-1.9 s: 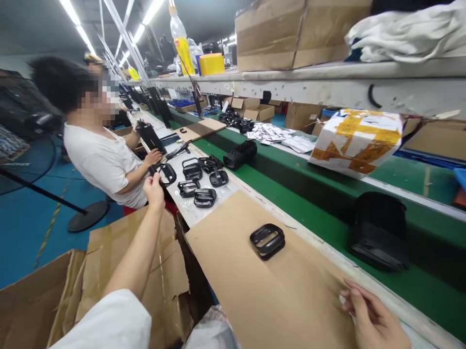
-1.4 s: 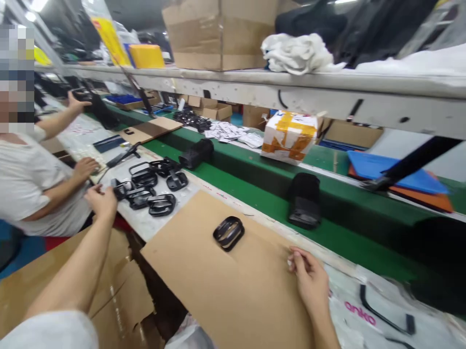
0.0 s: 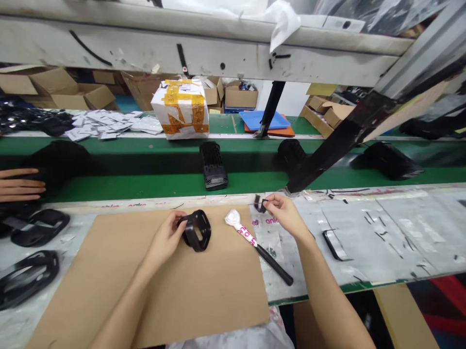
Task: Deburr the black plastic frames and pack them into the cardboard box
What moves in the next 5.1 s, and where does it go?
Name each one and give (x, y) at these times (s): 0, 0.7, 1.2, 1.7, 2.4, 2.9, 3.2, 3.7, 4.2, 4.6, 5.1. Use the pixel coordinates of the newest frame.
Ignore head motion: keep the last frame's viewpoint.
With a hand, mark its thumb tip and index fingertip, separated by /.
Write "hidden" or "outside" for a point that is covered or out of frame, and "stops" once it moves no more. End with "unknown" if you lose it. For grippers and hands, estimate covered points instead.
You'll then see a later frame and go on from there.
black plastic frame with handle: (195, 231) (202, 220) (206, 212) (207, 212) (205, 212) (207, 212) (207, 212) (206, 212) (206, 211) (204, 211) (207, 213)
small metal pin: (264, 202) (214, 218) (210, 225) (213, 225) (209, 228) (210, 227) (210, 226) (209, 225) (212, 225) (212, 224) (209, 229)
right hand: (262, 201)/(264, 205) (221, 222)/(213, 220) (217, 228)/(208, 228) (219, 228)/(210, 227) (217, 228)/(208, 229) (217, 231)/(206, 229) (218, 230)/(208, 227) (217, 229)/(209, 228) (220, 229)/(210, 225) (220, 229)/(210, 226) (215, 231)/(206, 231)

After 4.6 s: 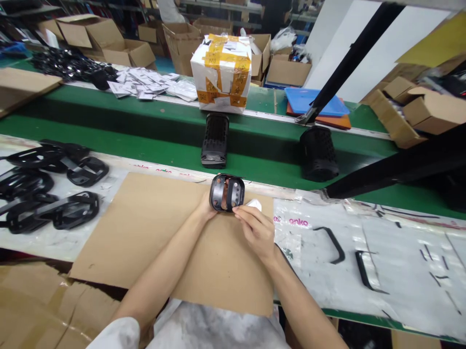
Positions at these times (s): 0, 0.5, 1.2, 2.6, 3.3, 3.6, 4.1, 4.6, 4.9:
black plastic frame with handle: (227, 193) (232, 197) (237, 202) (250, 206) stops
left hand: (223, 176)/(228, 182) (225, 173)/(233, 188) (229, 177)/(235, 186) (238, 186)/(240, 203) (244, 196)/(244, 196) (246, 195)/(248, 193) (243, 193)/(246, 191) (242, 191)/(243, 189) (241, 192)/(239, 193)
right hand: (240, 216)/(232, 211) (234, 216)/(225, 213) (237, 216)/(258, 184) (253, 218)/(260, 185) (249, 217)/(263, 185) (246, 215)/(262, 185) (245, 215)/(261, 185) stops

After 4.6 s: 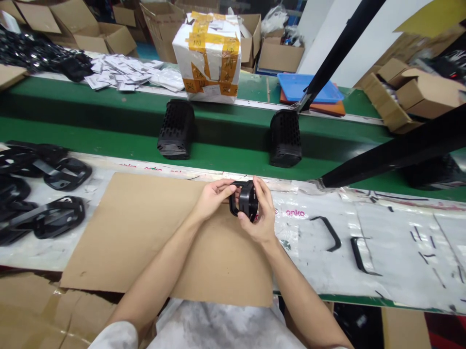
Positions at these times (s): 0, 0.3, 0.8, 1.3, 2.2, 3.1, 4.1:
black plastic frame with handle: (244, 200) (243, 200) (242, 201) (241, 201) (241, 202) (235, 211) (231, 196)
left hand: (237, 187)/(238, 184) (236, 187)/(234, 188) (235, 189)/(231, 191) (237, 190)/(235, 189) (232, 179)/(230, 196) unknown
right hand: (238, 211)/(254, 178) (240, 213)/(253, 179) (242, 214)/(253, 180) (241, 217)/(255, 182) (245, 216)/(251, 180) (231, 226)/(233, 193) (251, 234)/(245, 236)

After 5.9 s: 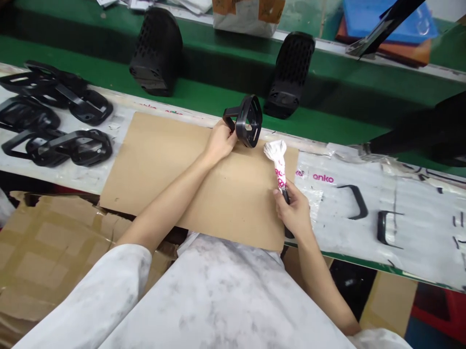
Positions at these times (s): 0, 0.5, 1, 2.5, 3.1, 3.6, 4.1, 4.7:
black plastic frame with handle: (245, 120) (240, 111) (255, 139) (266, 154) (264, 153) (265, 152) (259, 158) (250, 166)
hammer with white-wrapped head: (280, 176) (283, 181) (296, 177) (282, 185) (278, 182) (292, 188) (282, 176) (282, 145)
left hand: (239, 125)/(237, 138) (236, 125)/(236, 132) (255, 148)/(254, 152) (248, 152)/(246, 153) stops
right hand: (274, 189)/(276, 175) (275, 188)/(277, 176) (278, 188)/(285, 177) (278, 197)/(283, 180) (272, 196)/(279, 182) (280, 195)/(291, 180) (284, 192)/(283, 178) (260, 153)/(253, 140)

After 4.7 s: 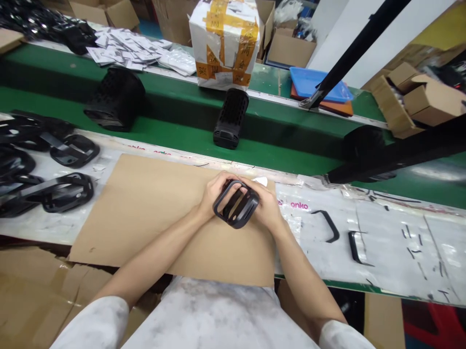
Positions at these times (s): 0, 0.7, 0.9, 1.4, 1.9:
black plastic frame with handle: (236, 203) (243, 186) (242, 184) (246, 181) (239, 175)
left hand: (239, 184)/(238, 182) (231, 177)/(232, 179) (234, 176)/(229, 182) (233, 186)/(232, 186) (228, 171)/(230, 173)
right hand: (244, 191)/(236, 179) (251, 186)/(251, 174) (257, 185)/(252, 172) (260, 181)/(257, 189) (248, 192)/(250, 194)

